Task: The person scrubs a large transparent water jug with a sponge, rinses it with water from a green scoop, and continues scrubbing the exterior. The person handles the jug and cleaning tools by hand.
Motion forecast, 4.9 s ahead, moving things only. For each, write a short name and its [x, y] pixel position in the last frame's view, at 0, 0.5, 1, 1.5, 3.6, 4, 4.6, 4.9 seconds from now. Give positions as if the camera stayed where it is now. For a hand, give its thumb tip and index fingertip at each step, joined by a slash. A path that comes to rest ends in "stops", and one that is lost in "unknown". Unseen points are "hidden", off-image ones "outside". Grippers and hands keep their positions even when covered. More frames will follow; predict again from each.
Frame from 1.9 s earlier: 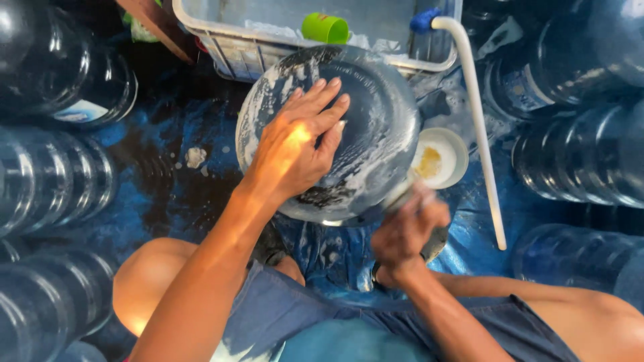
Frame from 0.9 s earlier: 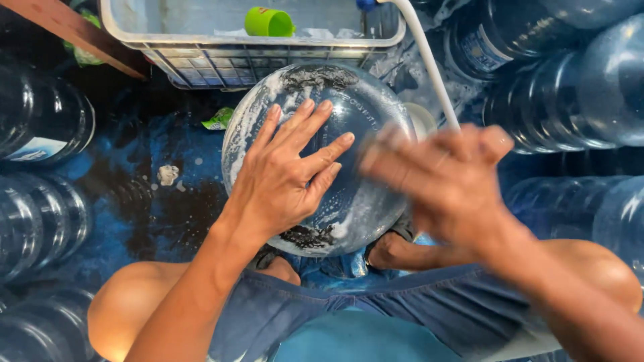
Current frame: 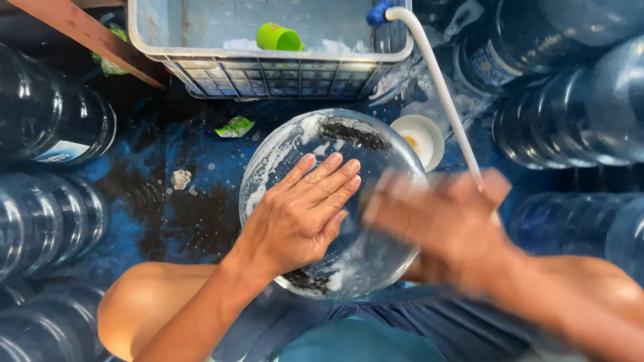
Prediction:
large transparent water jug: [332, 203] [334, 208] [315, 189] [307, 153] [280, 139] [276, 141] [283, 141] [285, 146]
dark-backed scrubbing sponge: [374, 199] [378, 171] [409, 182] [378, 205] [272, 215] [333, 162] [320, 202] [349, 173]
left hand: [342, 212]/[358, 178] [344, 220]/[361, 186] [325, 193]/[338, 169] [326, 150]/[335, 128] [280, 102]/[274, 115] [280, 105]/[273, 120] [289, 110]/[265, 103] [286, 114]/[261, 108]
right hand: [404, 240]/[371, 203] [407, 207]/[376, 168] [410, 212]/[413, 186] [375, 222]/[377, 210] [305, 221]/[284, 231] [329, 184]/[325, 183] [323, 211]/[321, 204] [345, 195]/[364, 161]

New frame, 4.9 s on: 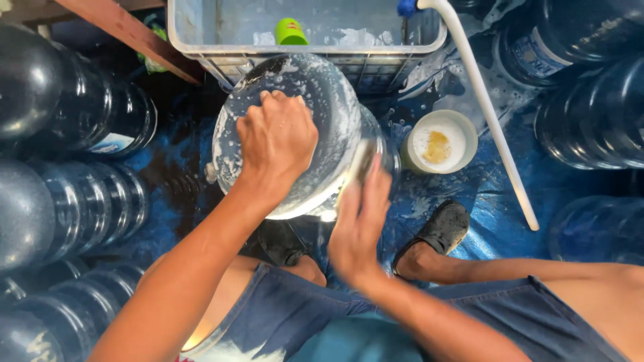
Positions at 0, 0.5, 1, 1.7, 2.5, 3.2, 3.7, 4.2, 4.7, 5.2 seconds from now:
large transparent water jug: [300, 138] [311, 132] [309, 137] [313, 133] [311, 138] [312, 160] [329, 168] [334, 172] [325, 174] [338, 181]
dark-backed scrubbing sponge: [359, 166] [362, 179] [382, 126] [384, 158] [389, 151] [403, 150] [357, 216] [355, 218] [407, 212] [373, 220]
left hand: [300, 105]/[278, 100] [308, 110]/[296, 92] [311, 118]/[303, 95] [314, 139]/[323, 113] [317, 143]/[325, 125] [321, 185]/[332, 161] [336, 189]/[351, 175] [332, 178]/[340, 137] [337, 181]/[344, 149] [349, 200]/[365, 179]
right hand: [354, 189]/[377, 153] [356, 191]/[380, 153] [377, 150]/[394, 117] [379, 174]/[397, 142] [383, 175]/[404, 136] [400, 179]/[407, 144] [402, 247]/[359, 207] [392, 244]/[365, 213] [398, 230]/[415, 212] [404, 237]/[375, 206]

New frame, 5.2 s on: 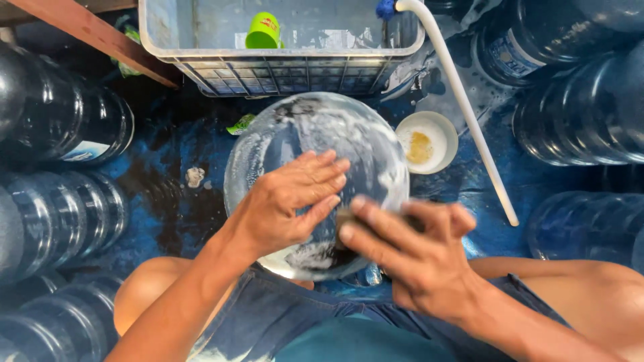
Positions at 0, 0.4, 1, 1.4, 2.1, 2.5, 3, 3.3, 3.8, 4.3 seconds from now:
large transparent water jug: [317, 185] [318, 195] [311, 202] [317, 202] [327, 213] [292, 196] [286, 168] [284, 159] [287, 149] [282, 145]
dark-backed scrubbing sponge: [352, 223] [386, 178] [391, 182] [323, 126] [249, 147] [353, 117] [374, 135] [370, 149] [335, 206] [304, 200]
left hand: [328, 203]/[343, 182] [332, 211]/[347, 194] [326, 219]/[337, 201] [342, 214]/[349, 200] [353, 230]/[360, 217] [312, 205]/[321, 187] [297, 174]/[304, 159] [295, 150]/[303, 135] [300, 126]/[301, 112] [290, 116]/[286, 105]
right hand: [383, 239]/[353, 209] [401, 236]/[367, 196] [400, 230]/[381, 184] [356, 166]/[306, 125] [305, 164]/[240, 154] [378, 145]/[349, 111] [380, 165]/[378, 134] [364, 181]/[381, 156] [339, 219]/[327, 212] [322, 196]/[330, 187]

